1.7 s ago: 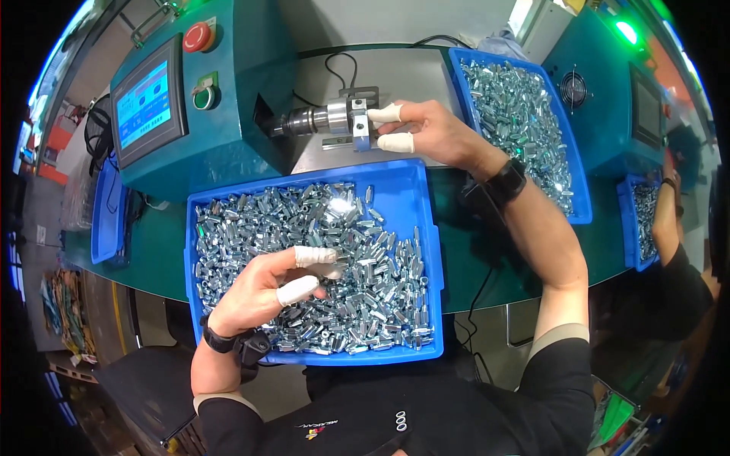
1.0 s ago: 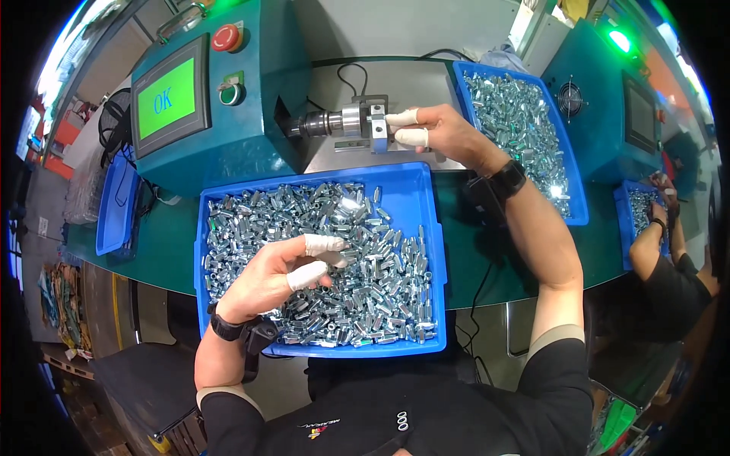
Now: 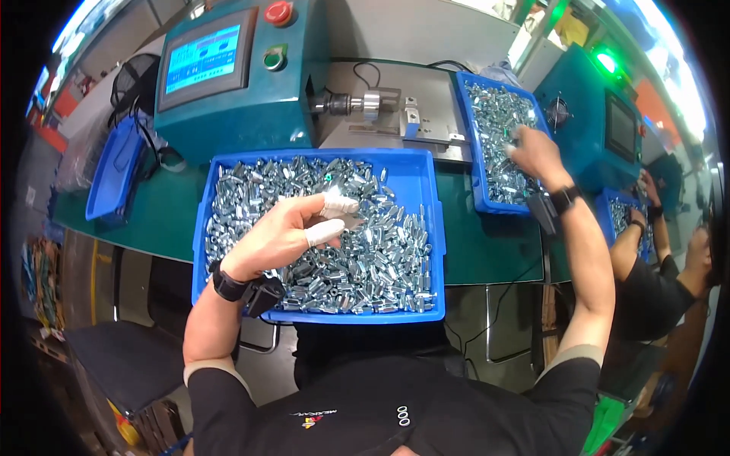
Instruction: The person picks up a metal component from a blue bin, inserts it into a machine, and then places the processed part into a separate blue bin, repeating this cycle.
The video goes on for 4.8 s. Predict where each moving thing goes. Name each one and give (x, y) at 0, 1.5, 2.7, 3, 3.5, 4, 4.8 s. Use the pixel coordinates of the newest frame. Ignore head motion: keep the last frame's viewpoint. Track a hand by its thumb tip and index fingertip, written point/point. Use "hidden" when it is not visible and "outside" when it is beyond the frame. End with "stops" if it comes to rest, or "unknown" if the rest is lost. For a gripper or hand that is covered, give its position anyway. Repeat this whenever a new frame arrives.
sliding metal fixture block: (411, 119) (411, 119) (396, 118) (386, 115) stops
small silver metal fitting: hidden (409, 101) (389, 107) hidden hidden hidden hidden
right hand: (503, 145)/(510, 133) (413, 105)/(414, 98) (408, 125)/(402, 114) (402, 124)/(391, 112) (401, 125)/(389, 112) (400, 126)/(387, 114) (402, 115)/(394, 113)

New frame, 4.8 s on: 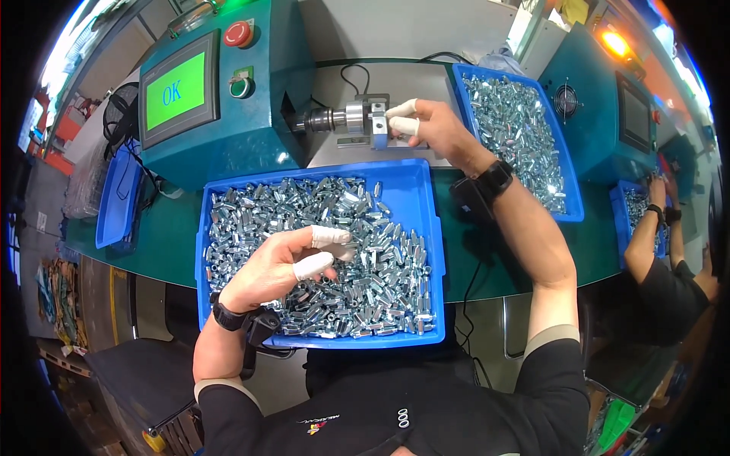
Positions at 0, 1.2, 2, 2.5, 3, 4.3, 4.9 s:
sliding metal fixture block: (379, 125) (395, 128) (395, 128) (395, 128) (398, 128) (374, 124) (387, 125)
small silver metal fitting: hidden hidden (404, 124) (398, 107) (397, 114) hidden (375, 116)
right hand: (394, 123)/(386, 119) (500, 171)/(500, 158) (408, 141)/(406, 130) (406, 112)/(406, 101) (408, 128)/(409, 118) (392, 142)/(378, 123) (404, 126)/(396, 121)

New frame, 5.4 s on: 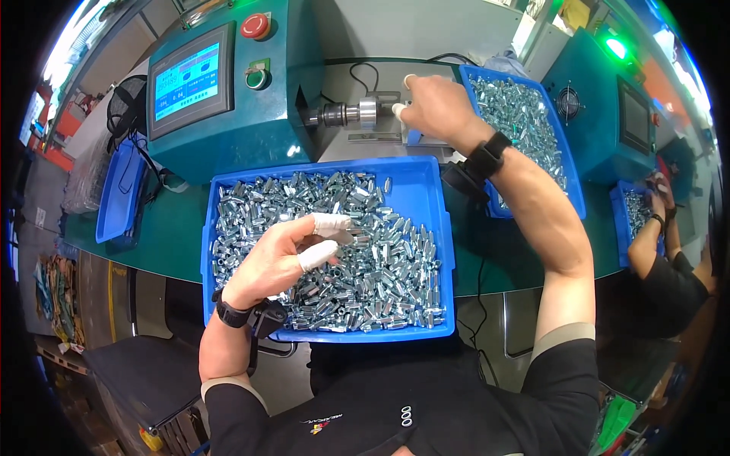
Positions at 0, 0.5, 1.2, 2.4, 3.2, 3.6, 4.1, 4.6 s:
sliding metal fixture block: (412, 128) (412, 128) (412, 128) (412, 128) (412, 128) (412, 128) (413, 126) (394, 124)
small silver metal fitting: (400, 98) (402, 99) (526, 159) hidden hidden hidden hidden hidden
small silver metal fitting: hidden hidden hidden (395, 160) (411, 110) (409, 107) (406, 115) hidden
right hand: (401, 109)/(412, 91) (401, 105)/(415, 91) (530, 164)/(533, 149) (408, 166)/(402, 160) (425, 112)/(420, 106) (429, 111)/(416, 105) (431, 139)/(422, 123) (411, 138)/(401, 123)

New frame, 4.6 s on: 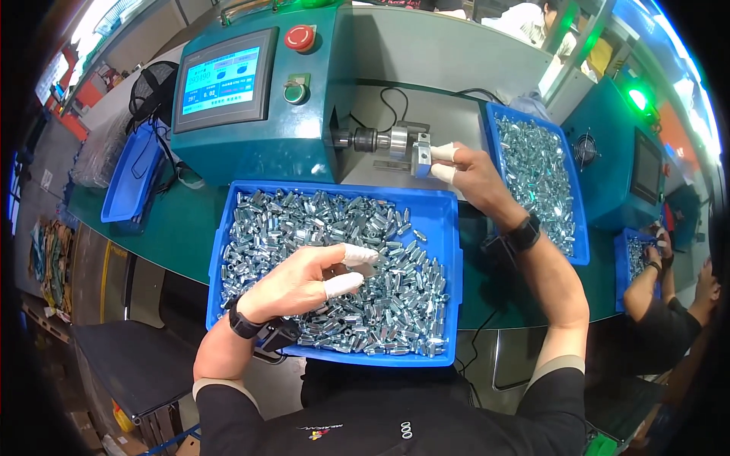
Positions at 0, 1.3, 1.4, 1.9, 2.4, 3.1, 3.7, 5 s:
sliding metal fixture block: (421, 156) (413, 154) (413, 154) (438, 160) stops
small silver metal fitting: hidden hidden hidden hidden hidden (419, 227) (416, 216) (433, 145)
right hand: (434, 171)/(426, 155) (423, 170)/(414, 154) (426, 167)/(416, 152) (426, 140)/(441, 127) (524, 176)/(532, 157) (429, 231)/(433, 230) (423, 222)/(424, 217) (445, 162)/(446, 149)

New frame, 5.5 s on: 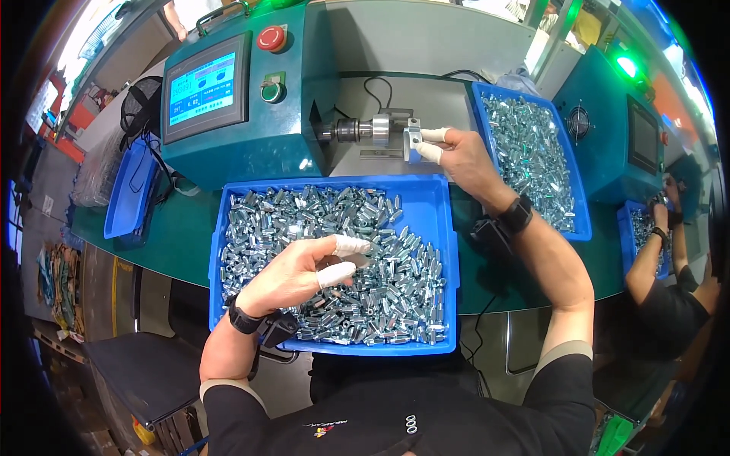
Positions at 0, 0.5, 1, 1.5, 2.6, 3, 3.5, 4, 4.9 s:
sliding metal fixture block: (412, 141) (397, 139) (396, 140) (415, 141) (423, 143) stops
small silver metal fitting: (403, 129) (403, 129) (404, 129) (404, 130) (533, 148) hidden hidden hidden hidden
small silver metal fitting: hidden hidden hidden hidden hidden (393, 210) (413, 170) (422, 124) (420, 131)
right hand: (421, 149)/(420, 136) (402, 150)/(398, 137) (402, 153)/(396, 140) (418, 135)/(418, 134) (526, 155)/(532, 138) (407, 216)/(403, 211) (424, 178)/(421, 169) (428, 129)/(428, 124) (431, 143)/(428, 131)

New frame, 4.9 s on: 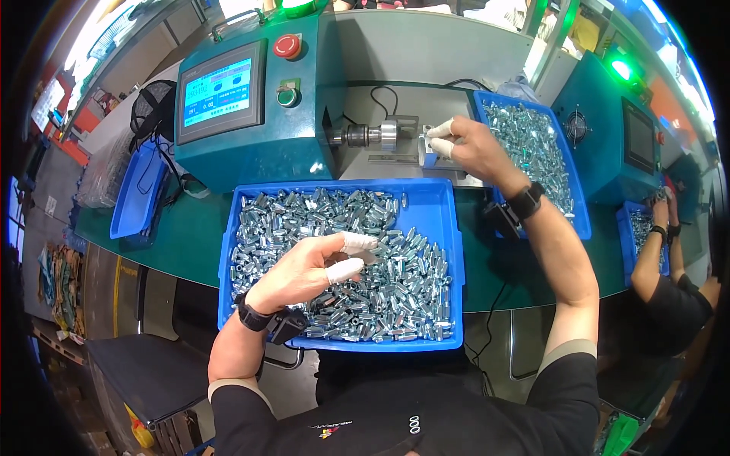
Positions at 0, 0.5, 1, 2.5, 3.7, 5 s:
sliding metal fixture block: (428, 149) (425, 146) (405, 145) (429, 148) stops
right hand: (435, 148)/(432, 136) (433, 157)/(430, 142) (417, 161)/(409, 142) (437, 131)/(437, 132) (460, 251)/(450, 218) (422, 217)/(418, 210)

